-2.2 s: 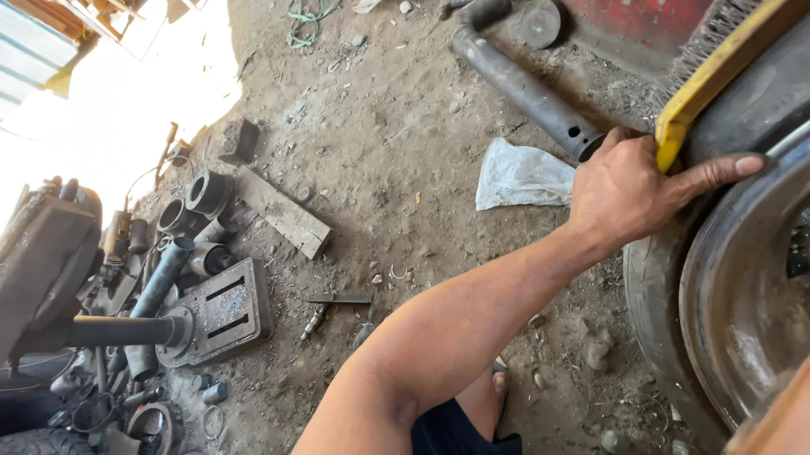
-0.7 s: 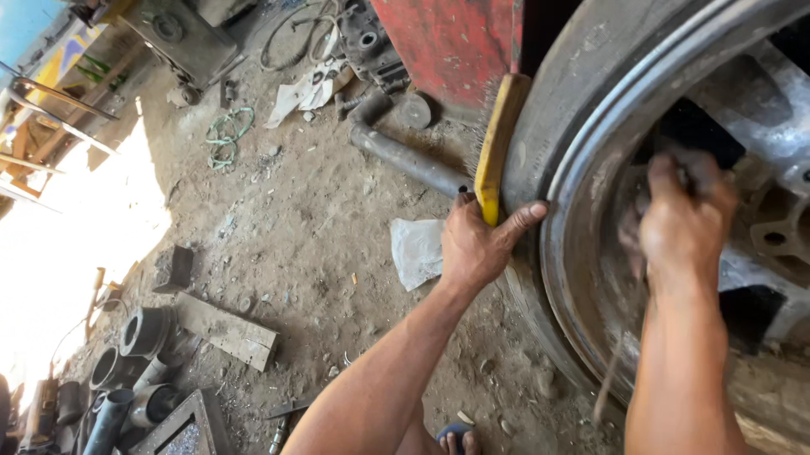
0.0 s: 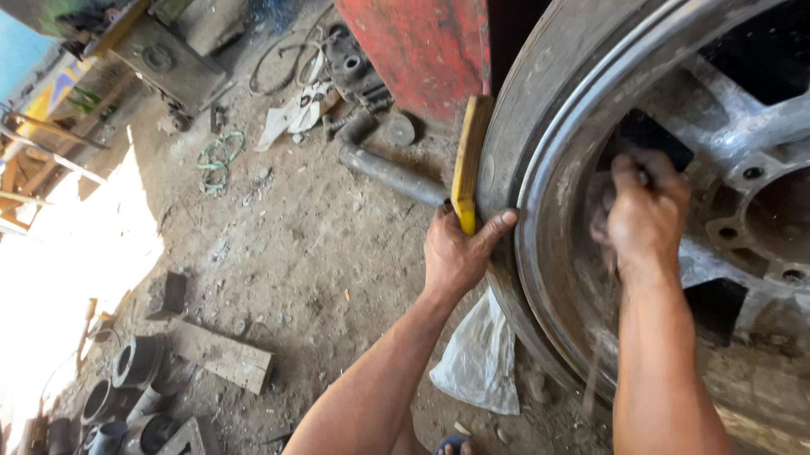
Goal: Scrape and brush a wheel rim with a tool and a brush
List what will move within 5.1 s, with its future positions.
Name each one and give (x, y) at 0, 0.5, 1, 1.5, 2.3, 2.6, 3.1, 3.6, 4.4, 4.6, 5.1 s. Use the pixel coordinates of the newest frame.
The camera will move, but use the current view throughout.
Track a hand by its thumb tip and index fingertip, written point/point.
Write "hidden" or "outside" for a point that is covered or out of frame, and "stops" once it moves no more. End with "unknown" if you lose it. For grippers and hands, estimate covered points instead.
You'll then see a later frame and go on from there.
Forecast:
yellow-handled wire brush: (468, 164) (468, 165) (472, 160) (468, 160) (460, 169) (453, 170) (447, 176) (445, 164) stops
long thin metal scraper blade: (600, 339) (587, 336) (600, 334) (598, 314) (579, 312) (577, 309) (572, 298) (568, 287) (564, 292) (564, 287) (563, 294)
left hand: (511, 212)/(472, 228) (510, 212)/(472, 221) (512, 213)/(472, 223) (510, 214)/(469, 222) (507, 213)/(468, 226) (504, 215)/(465, 227) (490, 218)/(468, 228) (483, 212)/(459, 230) stops
right hand: (620, 163)/(612, 165) (613, 166)/(605, 167) (617, 162)/(613, 164) (628, 152)/(620, 156) (597, 182)/(587, 180) (597, 187)/(583, 184) (612, 164)/(599, 158) (585, 182)/(572, 175) (577, 186)/(567, 173) (581, 185)/(569, 171) (574, 189)/(559, 181)

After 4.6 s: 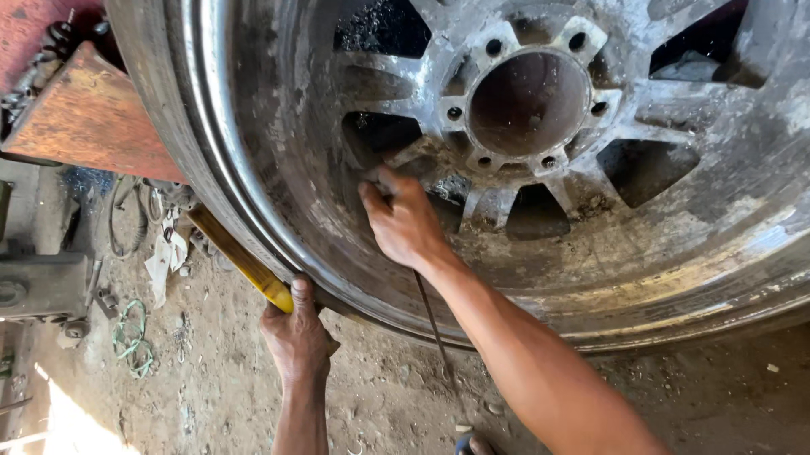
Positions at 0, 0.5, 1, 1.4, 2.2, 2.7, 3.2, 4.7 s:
left hand: (302, 273)/(314, 294) (300, 272)/(313, 292) (298, 271)/(304, 277) (301, 271)/(309, 282) (299, 276)/(310, 287) (295, 277)/(305, 280) (294, 277)/(304, 285) (295, 275)/(310, 288)
right hand: (365, 193)/(354, 184) (361, 202)/(350, 200) (362, 198)/(351, 197) (362, 187)/(353, 190) (358, 191)/(345, 185) (353, 175)/(348, 186) (353, 186)/(344, 192) (354, 182)/(346, 173)

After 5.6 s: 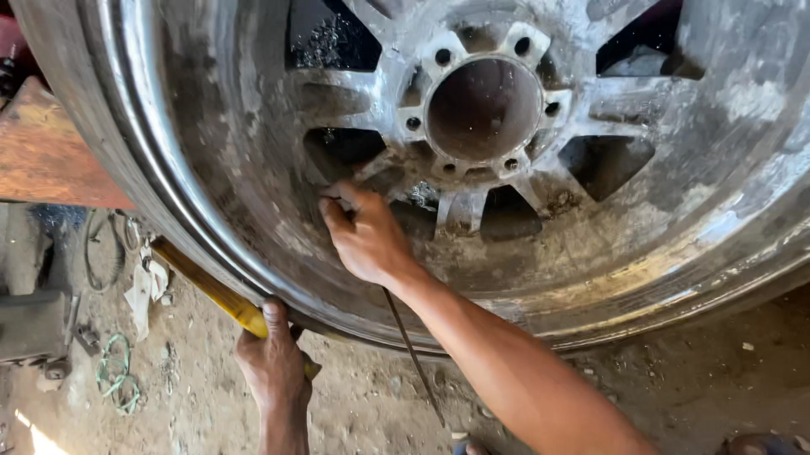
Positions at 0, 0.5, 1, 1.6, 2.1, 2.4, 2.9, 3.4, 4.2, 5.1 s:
long thin metal scraper blade: (387, 296) (383, 284) (378, 270) (386, 281) (382, 273) (387, 268) (389, 287) (386, 294) (385, 300) (390, 277)
right hand: (322, 194)/(315, 200) (322, 191)/(312, 186) (322, 180)/(323, 191) (321, 196)/(318, 181) (323, 187)/(313, 183) (327, 185)/(320, 190) (326, 198)/(314, 197) (325, 195)/(315, 188) stops

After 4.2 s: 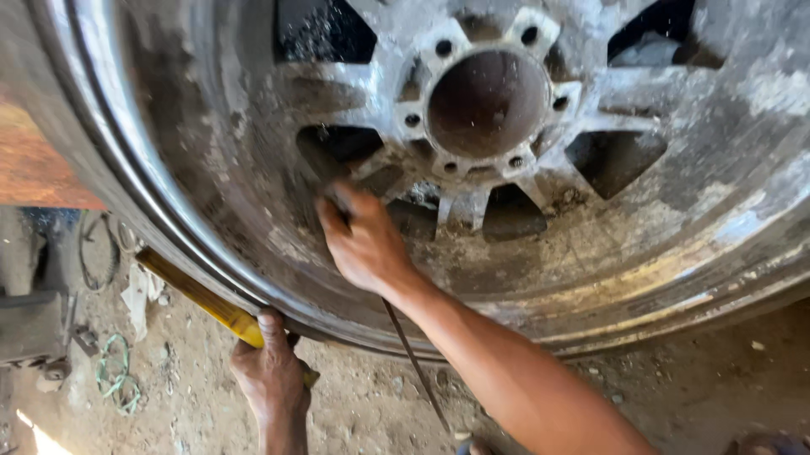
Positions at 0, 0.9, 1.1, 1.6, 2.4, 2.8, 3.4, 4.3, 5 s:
long thin metal scraper blade: (387, 306) (392, 282) (392, 300) (381, 278) (405, 331) (404, 312) (409, 326) (423, 349) (421, 338)
right hand: (321, 200)/(311, 192) (326, 198)/(316, 190) (323, 202)/(314, 186) (322, 188)/(320, 182) (324, 230)/(315, 230) (327, 219)/(320, 223) (328, 225)/(318, 228) (334, 252)/(325, 251) (335, 252)/(331, 260)

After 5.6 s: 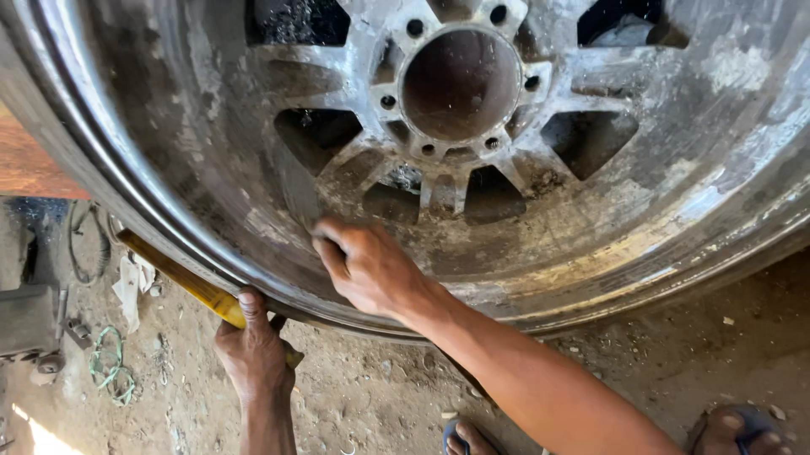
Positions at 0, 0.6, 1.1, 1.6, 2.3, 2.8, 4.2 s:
yellow-handled wire brush: (191, 284) (192, 282) (190, 280) (194, 280) (192, 282) (192, 286) (154, 309)
long thin metal scraper blade: (433, 345) (433, 363) (415, 341) (403, 326) (411, 338) (409, 326) (406, 320)
left hand: (248, 290)/(269, 302) (245, 288)/(266, 300) (244, 287)/(266, 297) (247, 289)/(269, 301) (245, 288)/(265, 293) (245, 291)/(266, 303) (214, 335)/(255, 351)
right hand: (319, 248)/(316, 251) (318, 250)/(312, 247) (315, 245)/(310, 246) (315, 239)/(310, 241) (319, 245)/(311, 248) (319, 243)/(307, 245) (360, 225)/(350, 230)

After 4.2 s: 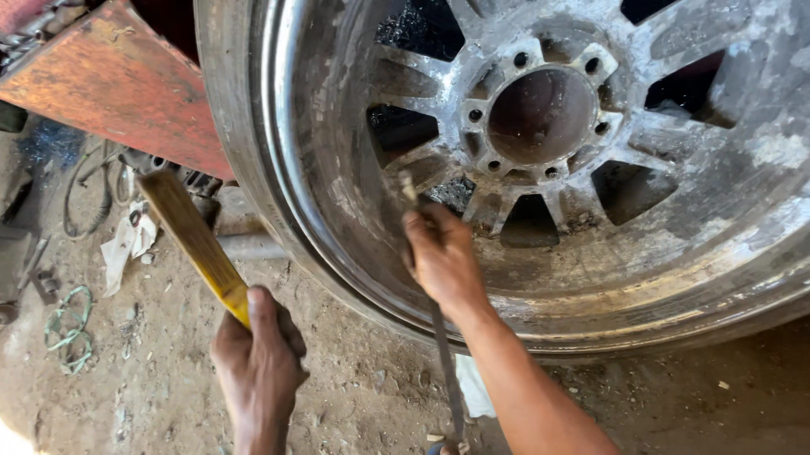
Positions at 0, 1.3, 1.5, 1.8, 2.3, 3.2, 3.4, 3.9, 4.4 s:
yellow-handled wire brush: (206, 255) (533, 248) stops
long thin metal scraper blade: (438, 318) (381, 310) (421, 321) (401, 317) (367, 324) (383, 340) (384, 334) (374, 320) (403, 294)
left hand: (263, 290)/(291, 318) (329, 239)/(348, 278) (377, 246)/(354, 224) (384, 243)/(354, 208) (360, 227)/(345, 210) (364, 240)/(369, 252) (369, 237)/(374, 261) (361, 234)/(356, 232) (370, 216)/(334, 182)
right hand: (413, 221)/(401, 224) (392, 342)/(396, 278) (410, 318)/(402, 275) (392, 309)/(382, 270) (374, 309)/(354, 277) (391, 309)/(371, 299) (395, 306)/(376, 295) (416, 313)/(375, 276) (417, 324)/(396, 287)

